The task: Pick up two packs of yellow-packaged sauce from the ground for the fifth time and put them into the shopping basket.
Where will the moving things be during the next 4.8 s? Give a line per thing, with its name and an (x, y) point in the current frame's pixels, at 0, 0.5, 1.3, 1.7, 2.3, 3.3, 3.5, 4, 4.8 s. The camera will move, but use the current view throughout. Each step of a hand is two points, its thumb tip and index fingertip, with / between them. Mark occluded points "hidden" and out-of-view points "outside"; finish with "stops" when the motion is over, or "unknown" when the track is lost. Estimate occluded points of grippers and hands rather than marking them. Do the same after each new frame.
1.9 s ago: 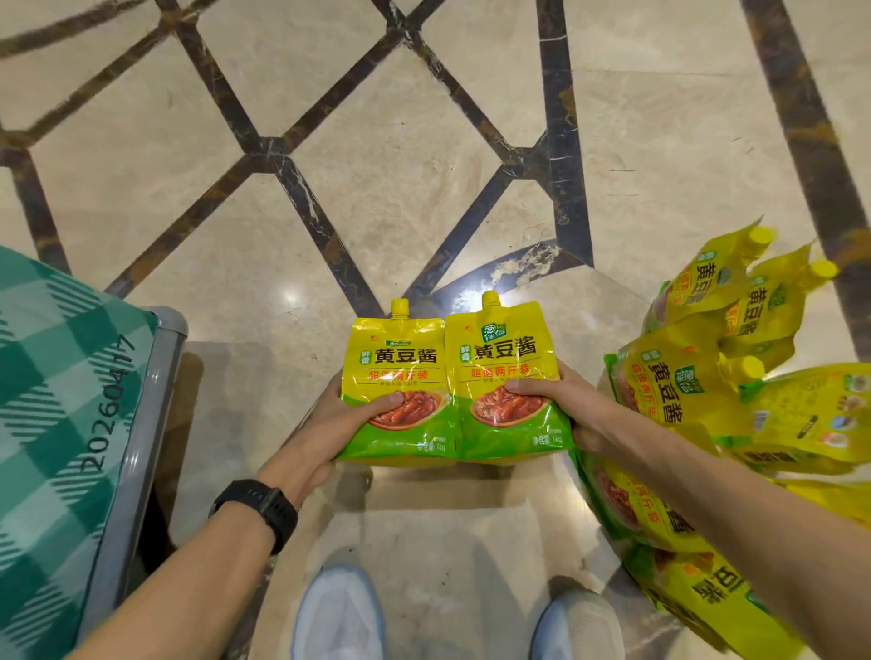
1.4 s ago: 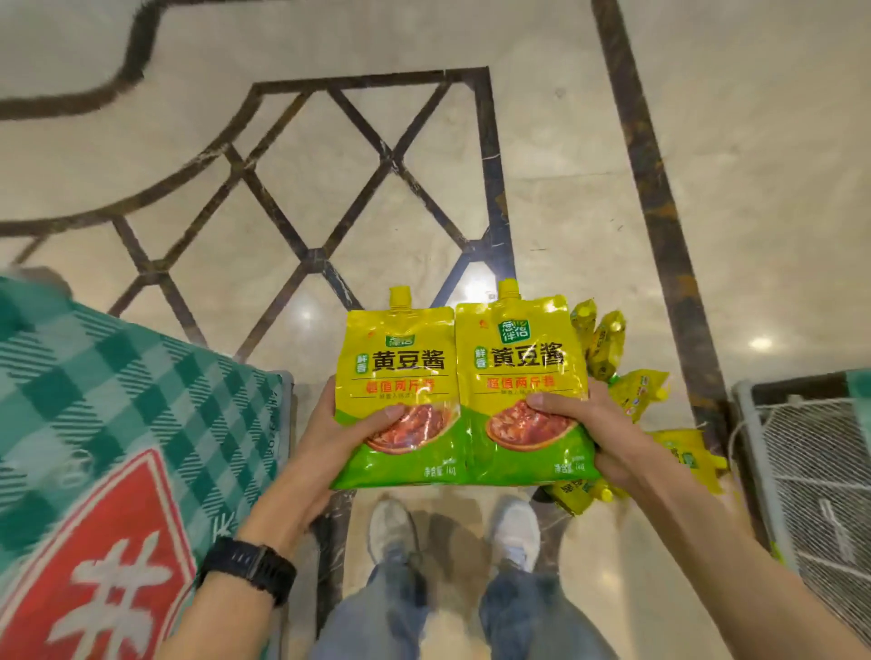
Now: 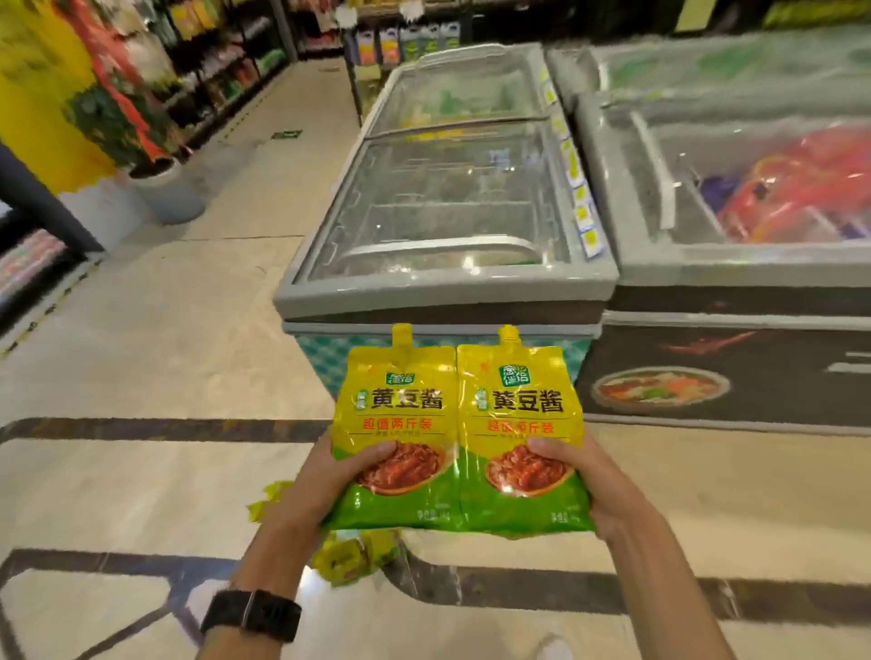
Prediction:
yellow-green soybean paste pouch: (396, 435) (715, 406) outside outside outside outside outside outside outside
yellow-green soybean paste pouch: (523, 435) outside outside outside outside outside outside outside outside
left hand: (401, 461)/(390, 423) (850, 428)/(775, 399) outside outside outside outside outside outside outside
right hand: (523, 458)/(514, 417) outside outside outside outside outside outside outside outside

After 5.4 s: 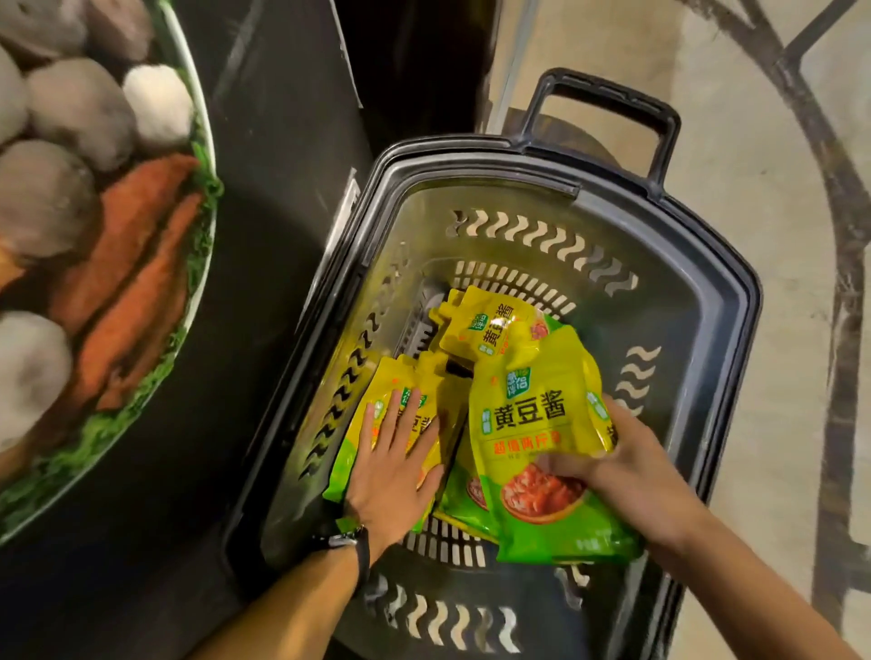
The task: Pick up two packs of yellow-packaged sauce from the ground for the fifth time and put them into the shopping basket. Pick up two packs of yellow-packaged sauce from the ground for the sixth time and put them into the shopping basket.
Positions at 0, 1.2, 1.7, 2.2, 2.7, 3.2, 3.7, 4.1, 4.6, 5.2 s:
yellow-green soybean paste pouch: (544, 442) (498, 322) (510, 327) (510, 327) (510, 327) hidden hidden hidden hidden hidden
right hand: (538, 475)/(545, 414) (488, 346)/(478, 311) (527, 418)/(531, 361) unknown

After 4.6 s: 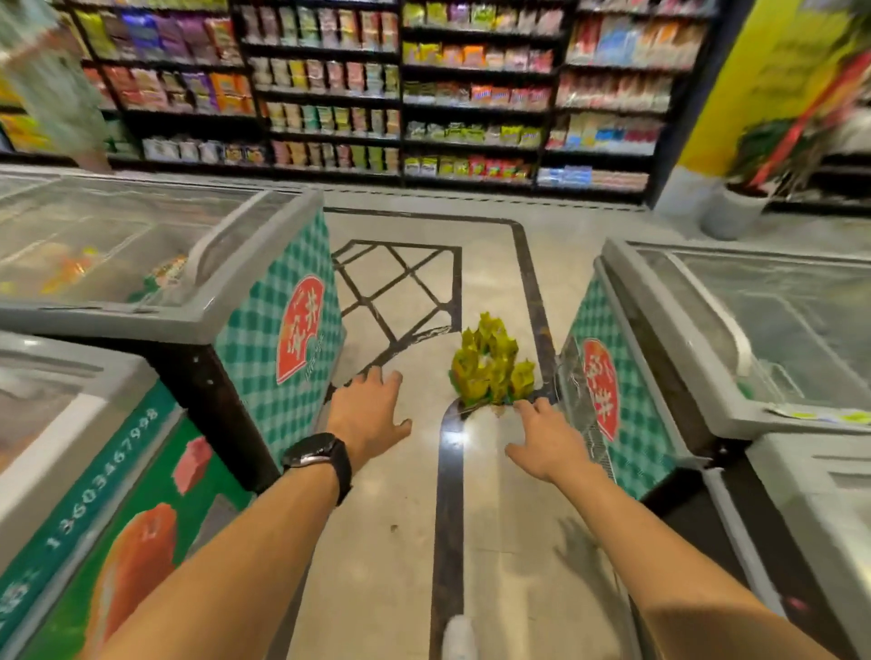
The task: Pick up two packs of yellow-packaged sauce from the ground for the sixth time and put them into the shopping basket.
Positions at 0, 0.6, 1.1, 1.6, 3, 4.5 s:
yellow-green soybean paste pouch: hidden (476, 387) (476, 387) (476, 387) (474, 391) (452, 391)
left hand: (414, 417)/(396, 375) (468, 299)/(455, 278) (482, 273)/(474, 262) (484, 354)/(479, 348) (474, 375)/(475, 378) (448, 383)/(449, 378)
right hand: (506, 442)/(515, 405) (524, 320)/(534, 303) (521, 291)/(531, 283) (502, 360)/(512, 355) (500, 369)/(504, 369) (495, 379)/(498, 378)

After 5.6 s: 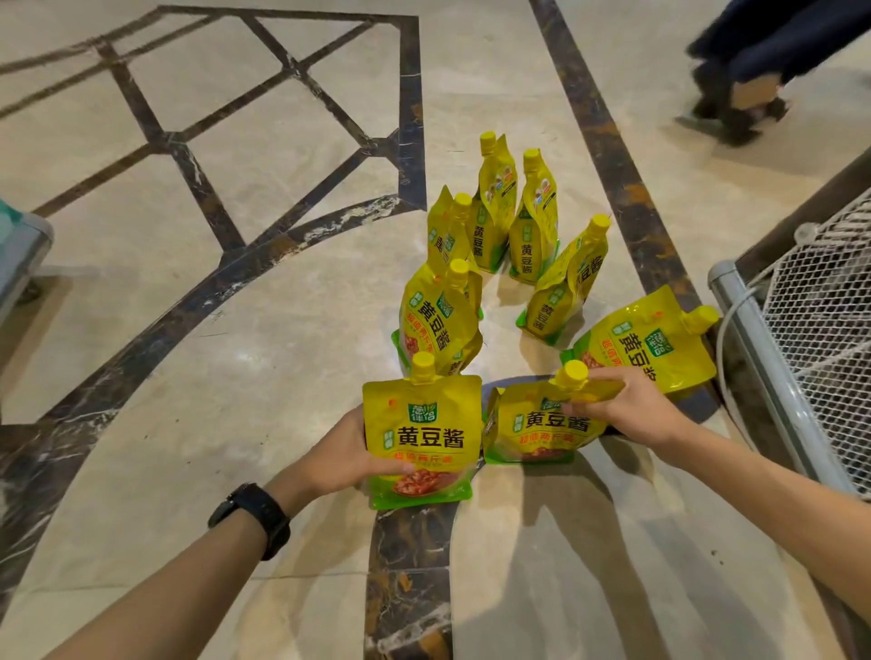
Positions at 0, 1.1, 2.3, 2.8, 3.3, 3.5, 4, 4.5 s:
yellow-green soybean paste pouch: (422, 438) (406, 473) (405, 472) (403, 474) (406, 476) (406, 482) (392, 484) hidden
yellow-green soybean paste pouch: (542, 419) (537, 419) (510, 472) (508, 473) (509, 470) (509, 471) (577, 478) hidden
left hand: (411, 465)/(410, 410) (403, 484)/(382, 449) (403, 485)/(379, 449) (405, 483)/(380, 450) (416, 500)/(383, 455) (414, 504)/(384, 459) (403, 515)/(366, 448) unknown
right hand: (559, 410)/(555, 386) (547, 399)/(539, 390) (510, 474)/(511, 452) (505, 475)/(501, 452) (503, 475)/(503, 451) (503, 476)/(503, 450) (585, 491)/(566, 440) unknown

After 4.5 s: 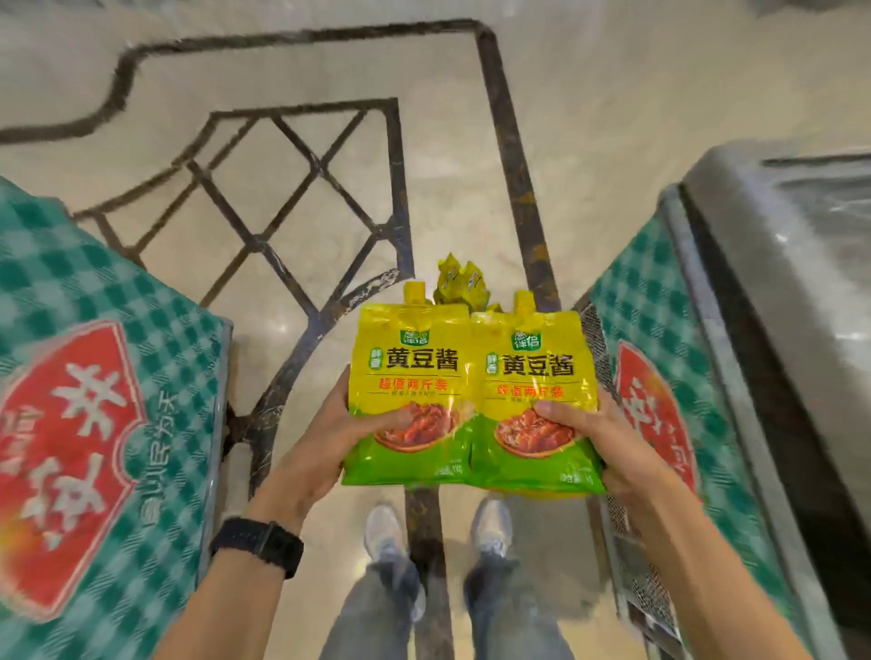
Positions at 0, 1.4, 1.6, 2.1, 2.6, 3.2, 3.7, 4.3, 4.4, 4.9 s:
yellow-green soybean paste pouch: (411, 393) outside hidden hidden hidden hidden hidden hidden hidden hidden

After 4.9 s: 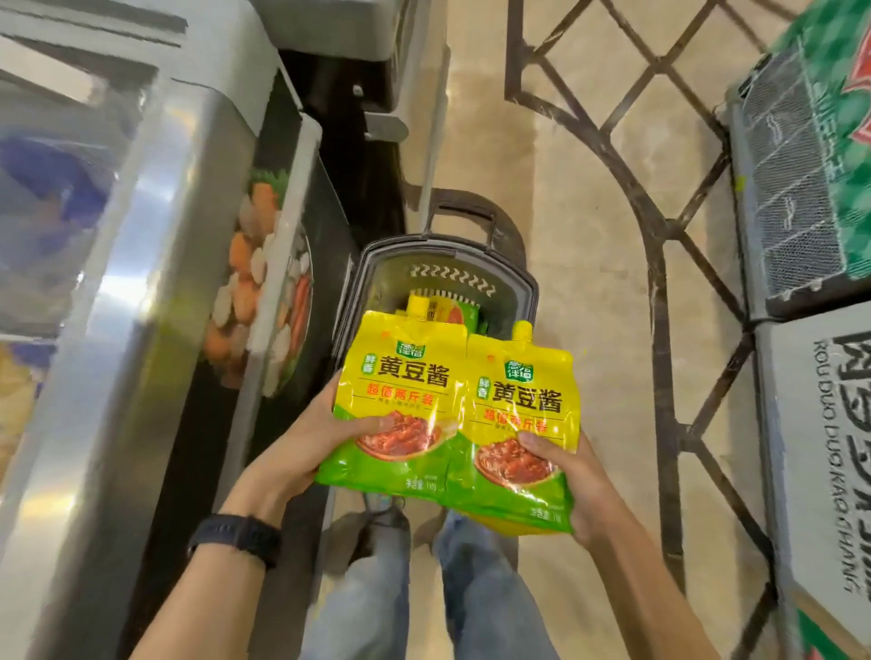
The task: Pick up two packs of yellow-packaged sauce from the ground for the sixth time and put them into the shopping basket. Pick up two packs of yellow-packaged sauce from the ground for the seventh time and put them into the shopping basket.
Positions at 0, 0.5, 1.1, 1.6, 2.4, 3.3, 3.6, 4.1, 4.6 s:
yellow-green soybean paste pouch: (397, 404) (402, 365) (404, 335) (427, 329) (439, 315) (448, 325) stops
yellow-green soybean paste pouch: (514, 431) (477, 397) (452, 397) (446, 401) (454, 401) stops
left hand: (400, 433)/(383, 375) (402, 379)/(390, 351) (404, 353)/(382, 316) (438, 334)/(399, 326) (456, 334)/(421, 329) (428, 364)/(428, 336) (409, 394)/(405, 367) (427, 384)/(423, 354) (575, 325)/(568, 265)
right hand: (512, 446)/(521, 410) (470, 390)/(484, 382) (444, 394)/(464, 383) (442, 404)/(469, 359) (438, 408)/(444, 398) (429, 408)/(440, 382) (427, 405)/(438, 380) (455, 382)/(469, 342) (657, 366)/(686, 307)

